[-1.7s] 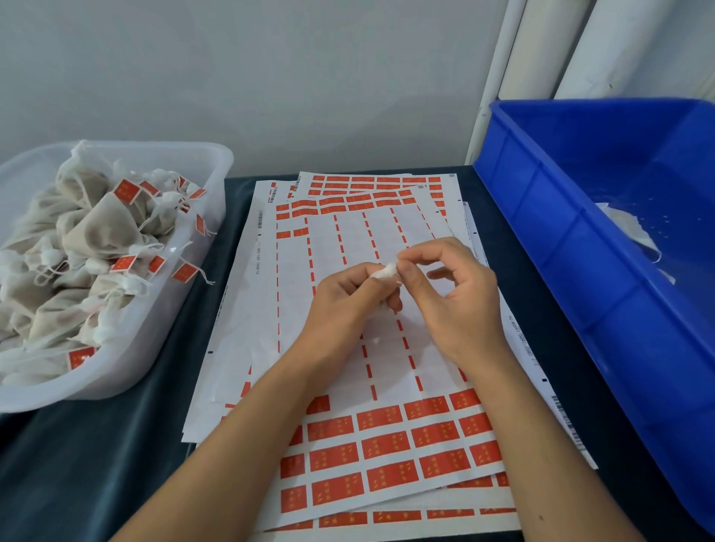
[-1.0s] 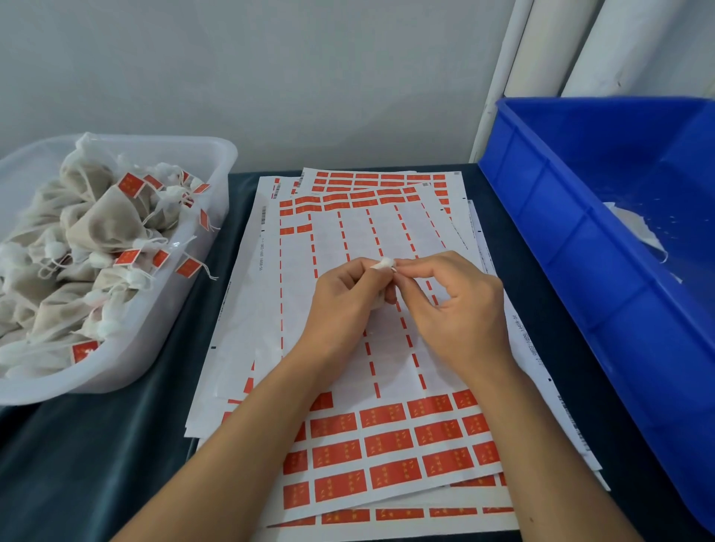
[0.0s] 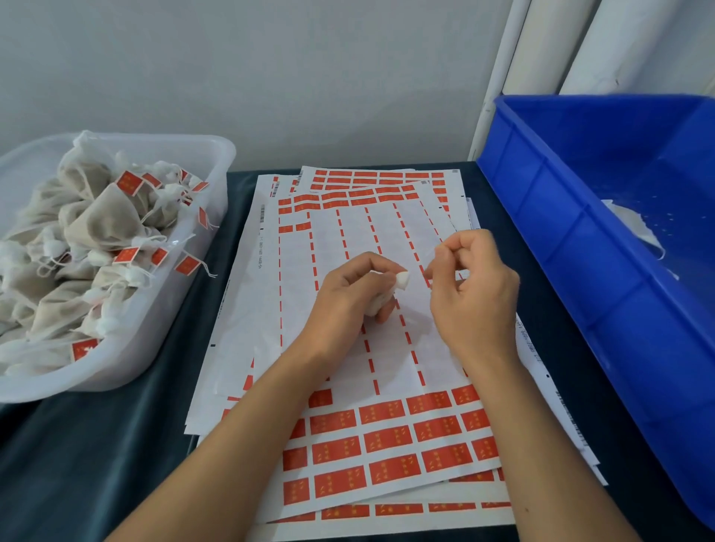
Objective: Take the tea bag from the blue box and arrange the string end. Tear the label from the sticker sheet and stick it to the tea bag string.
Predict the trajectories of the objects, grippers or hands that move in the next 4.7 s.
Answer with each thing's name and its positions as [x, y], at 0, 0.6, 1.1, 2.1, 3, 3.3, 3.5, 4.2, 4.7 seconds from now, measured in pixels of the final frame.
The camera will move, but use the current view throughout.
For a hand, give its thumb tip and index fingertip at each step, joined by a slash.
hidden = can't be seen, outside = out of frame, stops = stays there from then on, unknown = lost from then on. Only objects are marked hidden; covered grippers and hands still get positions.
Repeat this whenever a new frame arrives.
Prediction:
white drawstring tea bag: [381, 297] [389, 304] [390, 305] [319, 258] [331, 258] [335, 252] [347, 255] stops
red two-panel label: [317, 398] [317, 398] [317, 398] [317, 398] [317, 398] [351, 360] stops
sticker sheet with red labels: [377, 330] [377, 330] [377, 330] [384, 302] [392, 287] stops
left hand: [397, 272]/[411, 280] [393, 279]/[417, 284] [402, 278]/[422, 284] [312, 235]/[325, 227] [319, 243]/[335, 233] [327, 242]/[341, 232] [339, 247]/[352, 239] [338, 249]/[352, 243] [343, 252]/[357, 244]
right hand: [439, 247]/[447, 248] [441, 251]/[451, 254] [438, 251]/[446, 254] [395, 275]/[416, 253] [332, 362]/[388, 337] [340, 359]/[386, 334] [344, 354]/[387, 330] [350, 358]/[392, 348] [361, 349]/[390, 340]

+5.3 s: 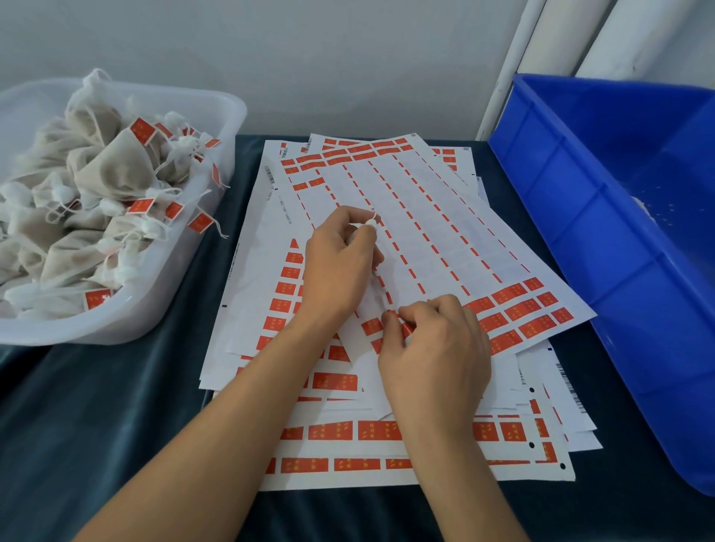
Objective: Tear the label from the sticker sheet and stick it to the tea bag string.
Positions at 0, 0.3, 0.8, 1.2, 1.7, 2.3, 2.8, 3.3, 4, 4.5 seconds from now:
white drawstring tea bag: [369, 227] [369, 227] [381, 241] [380, 239] [385, 242] [386, 242] [385, 241] [387, 243] [379, 241] [377, 241]
left hand: [361, 224]/[374, 216] [361, 223]/[374, 215] [384, 238]/[392, 231] [381, 239]/[390, 230] [382, 240]/[390, 233] [380, 241]/[390, 232] [382, 241]/[392, 229] [387, 244]/[396, 231] [383, 239]/[392, 229] [384, 239]/[392, 229]
right hand: [387, 314]/[405, 311] [389, 309]/[407, 306] [379, 315]/[392, 300] [375, 315]/[398, 298] [385, 312]/[404, 306] [387, 319]/[401, 313] [388, 317]/[402, 310] [388, 319]/[400, 320] [375, 339]/[390, 324] [401, 310]/[403, 303]

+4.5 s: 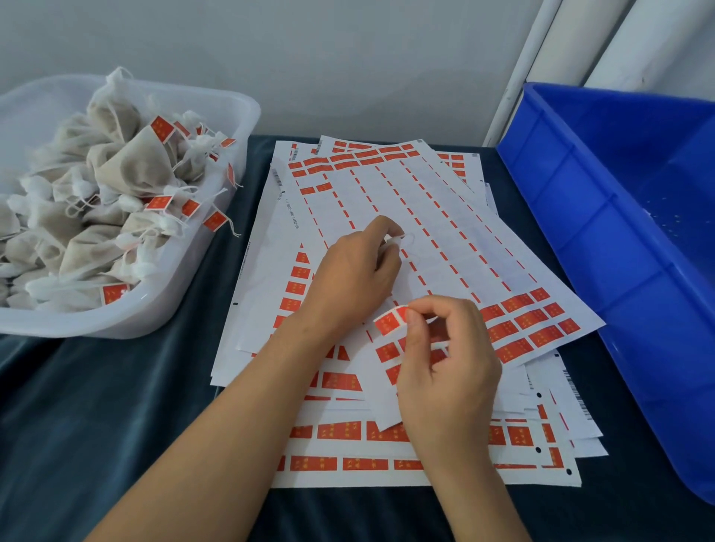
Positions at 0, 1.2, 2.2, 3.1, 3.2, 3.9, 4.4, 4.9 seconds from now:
white drawstring tea bag: [388, 244] [380, 257] [380, 253] [388, 259] [387, 259] [389, 262] [386, 260] [378, 249]
red two-panel label: [397, 318] [439, 298] [466, 290] [426, 270] [430, 269] [431, 272] [426, 266] [418, 250]
left hand: [394, 242]/[403, 232] [403, 243]/[410, 253] [406, 245]/[412, 259] [415, 252]/[422, 269] [415, 251]/[423, 270] [417, 255]/[425, 273] [416, 254]/[423, 268] [409, 244]/[416, 255]
right hand: [412, 313]/[415, 306] [429, 248]/[427, 260] [462, 236]/[455, 261] [433, 260]/[434, 236] [434, 260]/[435, 237] [429, 264]/[435, 235] [424, 260]/[433, 221] [430, 253]/[425, 253]

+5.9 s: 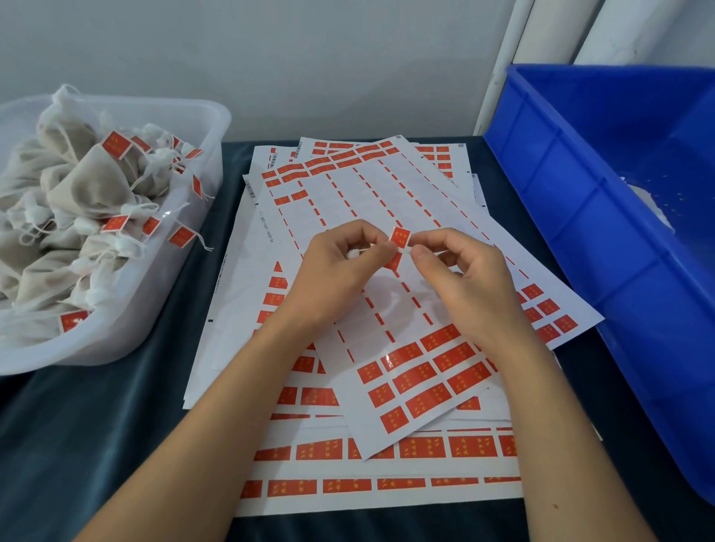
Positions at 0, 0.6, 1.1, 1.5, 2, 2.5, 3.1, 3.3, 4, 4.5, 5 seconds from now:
red two-panel label: [397, 249] [406, 261] [406, 267] [401, 261] [402, 260] [409, 257] [401, 255] [405, 264] stops
left hand: [391, 238]/[398, 251] [389, 251]/[397, 259] [393, 252]/[403, 264] [393, 251]/[397, 261] [395, 251]/[399, 261] [400, 251]/[392, 246] [404, 252]/[402, 244] [405, 253]/[403, 247] [404, 254]/[409, 260] [398, 257]/[403, 263] [399, 257]/[404, 264]
right hand: [414, 245]/[410, 243] [409, 259]/[410, 269] [409, 262]/[409, 272] [417, 251]/[408, 264] [419, 252]/[411, 250] [417, 253]/[413, 263] [421, 248]/[424, 253] [422, 247]/[422, 252] stops

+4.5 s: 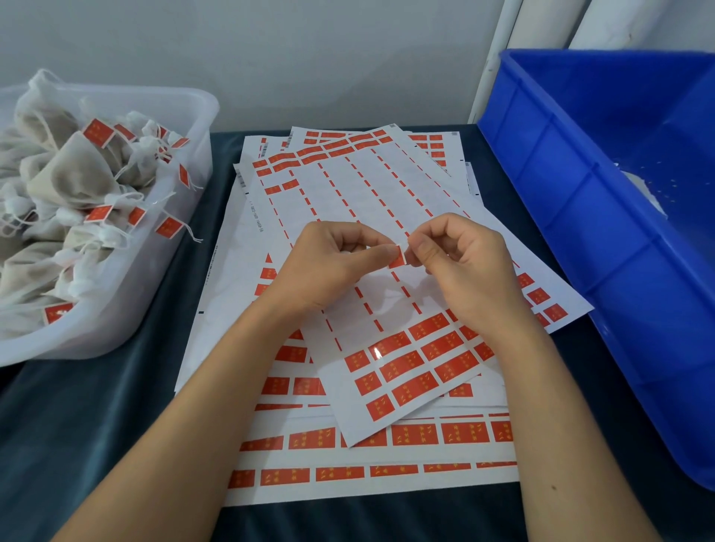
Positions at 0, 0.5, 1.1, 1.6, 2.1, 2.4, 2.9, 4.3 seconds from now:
left hand: [390, 246]/[395, 252] [391, 245]/[396, 253] [390, 242]/[392, 252] [391, 247]/[395, 255] [393, 249]/[396, 257] [401, 253]/[401, 261] [386, 249]/[399, 267] [396, 245]/[404, 256]
right hand: [413, 235]/[410, 240] [411, 234]/[409, 240] [403, 248]/[406, 229] [406, 245]/[400, 249] [404, 247]/[400, 253] [409, 241]/[405, 248] [409, 242]/[405, 251] [411, 249]/[407, 259]

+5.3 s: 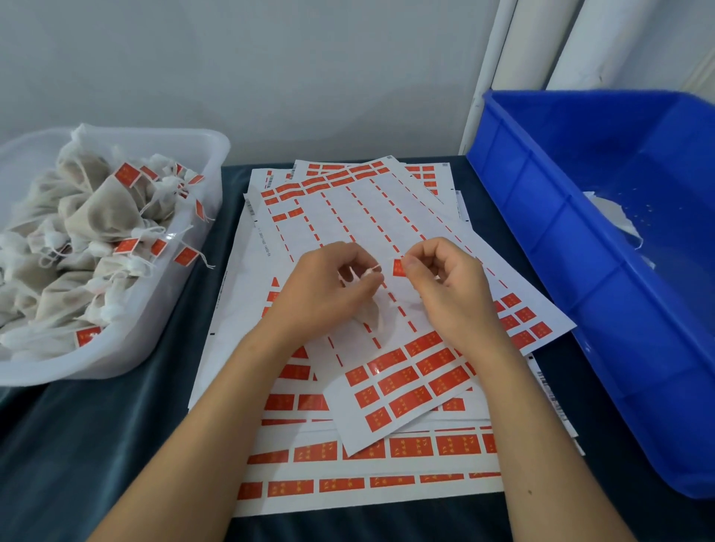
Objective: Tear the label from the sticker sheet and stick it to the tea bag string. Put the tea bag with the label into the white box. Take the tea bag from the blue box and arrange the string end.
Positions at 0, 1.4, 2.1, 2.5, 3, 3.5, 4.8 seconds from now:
white drawstring tea bag: [366, 306] [110, 191] hidden hidden [112, 205] stops
red two-panel label: [400, 268] [102, 157] hidden hidden hidden [115, 184] [115, 184]
sticker sheet with red labels: [388, 284] [388, 284] [388, 284] [389, 266] [390, 271] [382, 278] [382, 278]
white drawstring tea bag: hidden hidden [664, 282] [636, 252] [641, 223] [364, 248] [323, 275]
left hand: [381, 266]/[381, 268] [114, 187]/[107, 166] [457, 305]/[443, 273] [459, 329]/[445, 310] [455, 329]/[443, 312] [365, 275]/[338, 218] [320, 255]/[328, 278]
right hand: [404, 255]/[405, 256] [221, 307]/[217, 278] [629, 199]/[616, 192] [643, 273]/[640, 280] [678, 209]/[680, 193] [374, 237]/[375, 230] [331, 250]/[332, 240]

